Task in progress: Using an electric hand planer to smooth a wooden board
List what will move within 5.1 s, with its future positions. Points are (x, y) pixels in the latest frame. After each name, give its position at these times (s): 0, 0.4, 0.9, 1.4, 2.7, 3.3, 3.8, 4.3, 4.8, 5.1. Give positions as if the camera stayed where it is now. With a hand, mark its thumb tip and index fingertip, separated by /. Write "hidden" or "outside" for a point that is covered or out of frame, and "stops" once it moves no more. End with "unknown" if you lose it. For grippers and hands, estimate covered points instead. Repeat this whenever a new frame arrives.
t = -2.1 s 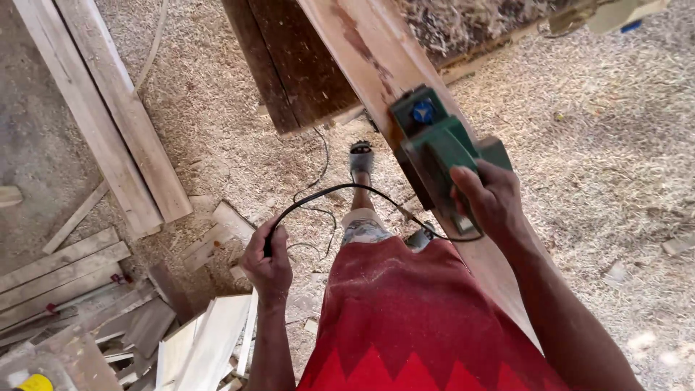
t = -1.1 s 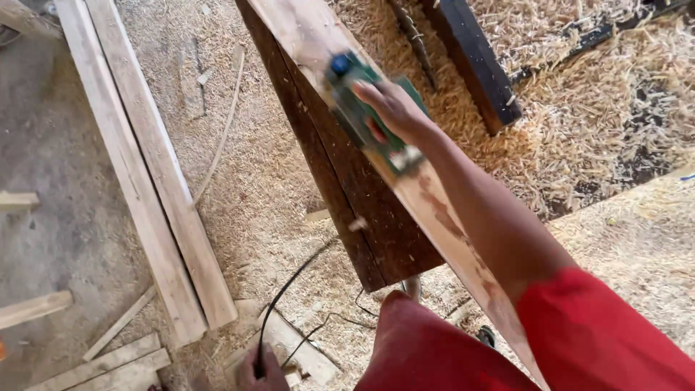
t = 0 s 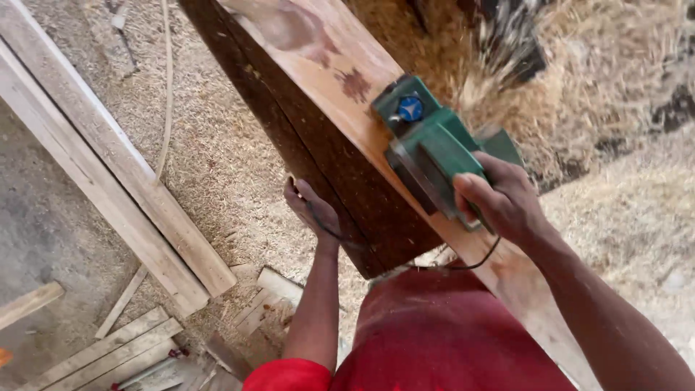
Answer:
green electric hand planer: (437, 152) outside (452, 175) outside outside (485, 344) outside (594, 376) (495, 306) (550, 324)
black power cord: (364, 252) (383, 219) (355, 268) (508, 362) outside outside outside outside outside outside
left hand: (295, 178)/(285, 176) (290, 169)/(282, 164) (274, 189)/(259, 178) (465, 281)/(460, 253) outside outside (460, 387)/(459, 368) outside/(441, 380) outside/(388, 389) outside/(412, 390)
right hand: (454, 181)/(458, 203) outside (453, 164)/(468, 208) outside outside (468, 370)/(475, 353) outside outside (491, 336)/(491, 317) (551, 353)/(549, 334)

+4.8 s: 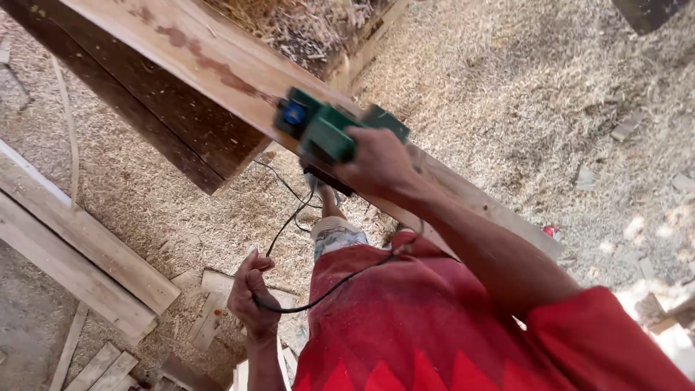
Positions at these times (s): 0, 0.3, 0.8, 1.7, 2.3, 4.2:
green electric hand planer: (331, 136) (384, 141) (591, 281) (511, 111) (486, 1) outside
black power cord: (345, 279) (359, 274) (510, 297) (448, 183) (458, 128) (393, 162)
left hand: (251, 273)/(253, 254) (255, 255)/(263, 237) (470, 238)/(481, 206) (394, 173)/(385, 142) (389, 132)/(374, 106) (359, 192)/(359, 194)
right hand: (334, 169)/(336, 154) (392, 172)/(393, 158) (614, 329)/(623, 324) (528, 143)/(540, 134) (501, 18)/(508, 13) outside

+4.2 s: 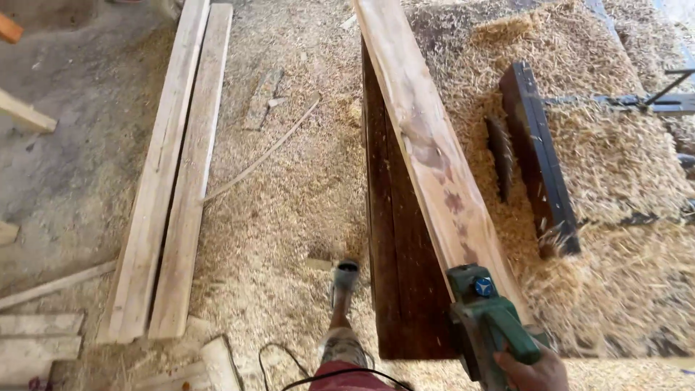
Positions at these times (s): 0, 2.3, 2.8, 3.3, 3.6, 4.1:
green electric hand planer: (491, 326) hidden hidden outside outside (386, 4)
black power cord: (347, 370) hidden hidden (311, 91) (292, 78) (296, 84)

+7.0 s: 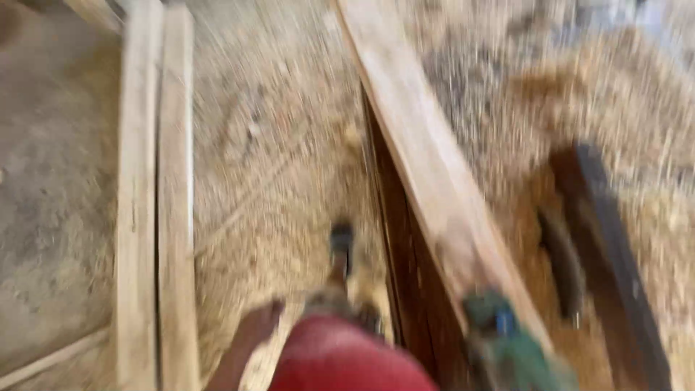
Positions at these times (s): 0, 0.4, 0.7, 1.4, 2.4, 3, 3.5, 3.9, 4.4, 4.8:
green electric hand planer: (510, 348) (474, 303) (443, 247) (374, 123) outside (453, 327) (450, 106) (452, 79) (455, 259) outside
black power cord: hidden (348, 292) (333, 280) (310, 229) (394, 357) outside outside (361, 370) (308, 338) outside
left hand: (281, 304)/(275, 316) (269, 296)/(270, 297) (264, 298)/(267, 296) (253, 298)/(257, 293) (364, 277)/(368, 254) (337, 274)/(345, 250) unknown
right hand: (504, 368)/(510, 364) (484, 342)/(492, 339) (452, 285)/(457, 280) (375, 133)/(382, 138) outside (459, 370)/(460, 358) (462, 119)/(467, 117) (477, 36)/(458, 70) (483, 257)/(468, 268) outside

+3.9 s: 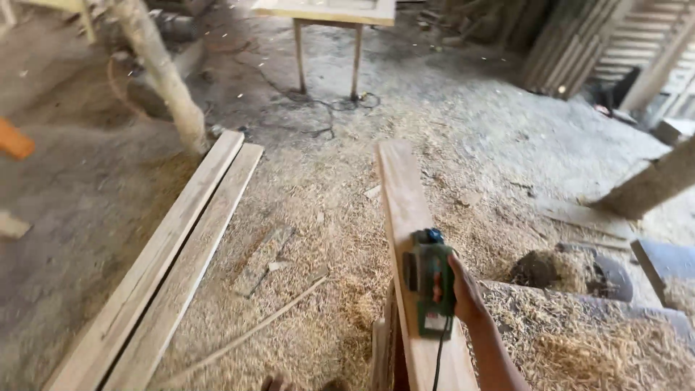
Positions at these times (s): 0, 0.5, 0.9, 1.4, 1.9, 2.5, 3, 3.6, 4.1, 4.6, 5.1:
green electric hand planer: (431, 282) outside outside outside outside outside outside (433, 388) outside outside outside
right hand: (450, 256)/(437, 276) outside outside outside outside outside outside (443, 376)/outside outside outside outside

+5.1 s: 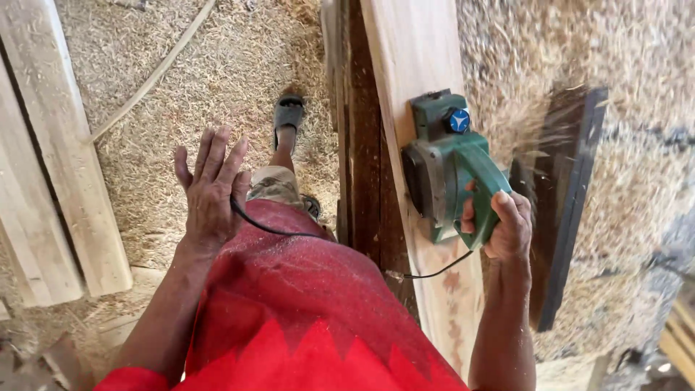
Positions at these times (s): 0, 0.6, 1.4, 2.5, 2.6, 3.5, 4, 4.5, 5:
green electric hand planer: (451, 168) outside (452, 312) (418, 163) (417, 151) (404, 17) (430, 323) (408, 330) (413, 274)
black power cord: (320, 239) (351, 187) (308, 251) (322, 252) (326, 251) (291, 158) (360, 311) (351, 317) (300, 289)
left hand: (247, 172)/(246, 141) (235, 163)/(230, 137) (270, 176)/(269, 146) (263, 180)/(259, 150) (261, 177)/(257, 149) (217, 176)/(209, 144) (357, 206)/(367, 178) (328, 229)/(343, 201) (234, 253)/(227, 221)
right hand: (501, 198)/(471, 191) outside (498, 352)/(480, 339) (460, 196)/(437, 189) (458, 184)/(435, 178) outside/(412, 2) (453, 355)/(440, 347) (424, 359)/(410, 369) (412, 285)/(410, 302)

